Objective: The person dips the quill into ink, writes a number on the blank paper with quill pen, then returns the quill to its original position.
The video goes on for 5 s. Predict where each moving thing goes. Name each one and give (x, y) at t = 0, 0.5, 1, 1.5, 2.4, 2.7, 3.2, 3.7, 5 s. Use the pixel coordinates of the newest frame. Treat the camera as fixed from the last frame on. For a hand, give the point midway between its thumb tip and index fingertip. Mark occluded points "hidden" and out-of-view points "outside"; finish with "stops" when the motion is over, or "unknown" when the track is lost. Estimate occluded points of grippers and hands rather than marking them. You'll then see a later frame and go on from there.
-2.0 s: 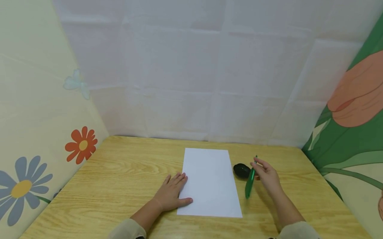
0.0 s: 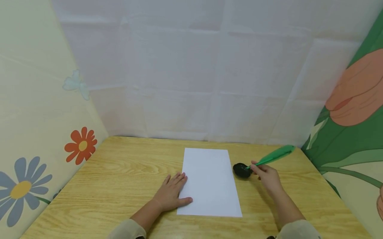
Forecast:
green feather quill pen: (269, 159) (268, 157) (267, 156) (261, 157) (251, 153) (243, 151) (237, 150) (231, 149) (229, 150)
right hand: (245, 163) (246, 163) (244, 164) (241, 166) (228, 158) (221, 156) (216, 157) (210, 155) (210, 156)

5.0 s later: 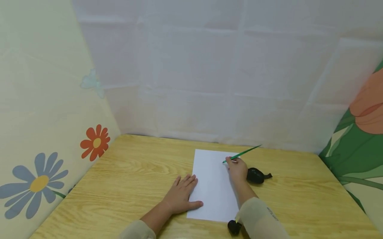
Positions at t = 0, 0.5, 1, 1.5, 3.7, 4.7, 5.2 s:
green feather quill pen: (241, 154) (241, 154) (241, 154) (239, 154) (233, 156) stops
right hand: (221, 158) (221, 159) (221, 159) (220, 159) (214, 161) stops

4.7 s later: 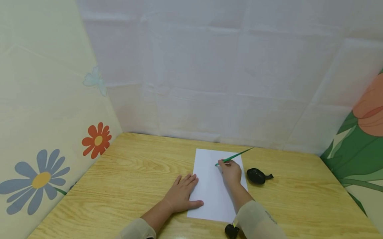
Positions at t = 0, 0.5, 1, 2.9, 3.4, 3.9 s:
green feather quill pen: (233, 157) (233, 157) (232, 158) (230, 162) stops
right hand: (214, 161) (213, 162) (212, 163) (210, 168) (209, 169) (209, 171)

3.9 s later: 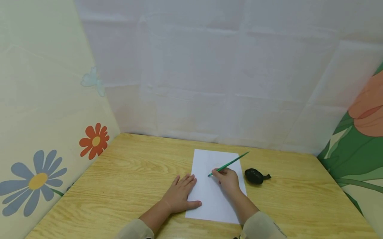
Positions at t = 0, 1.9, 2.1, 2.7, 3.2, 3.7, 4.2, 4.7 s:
green feather quill pen: (228, 164) (229, 170) (229, 170) (230, 172) (231, 174) (233, 176) (234, 177) (237, 179)
right hand: (207, 172) (207, 178) (207, 179) (208, 182) (209, 183) (210, 185) (212, 187) (214, 188)

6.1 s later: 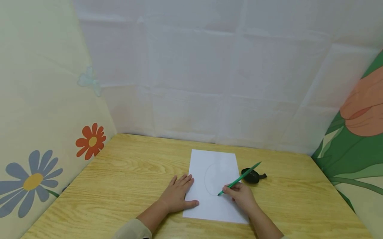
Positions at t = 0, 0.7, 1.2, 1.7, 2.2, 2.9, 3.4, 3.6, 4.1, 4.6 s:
green feather quill pen: (239, 179) (241, 178) (243, 177) (244, 176) (245, 175) (245, 173) (245, 172) (245, 171) (244, 169) (243, 168)
right hand: (218, 189) (219, 188) (221, 187) (223, 185) (224, 184) (224, 181) (224, 180) (224, 180) (223, 177) (223, 177)

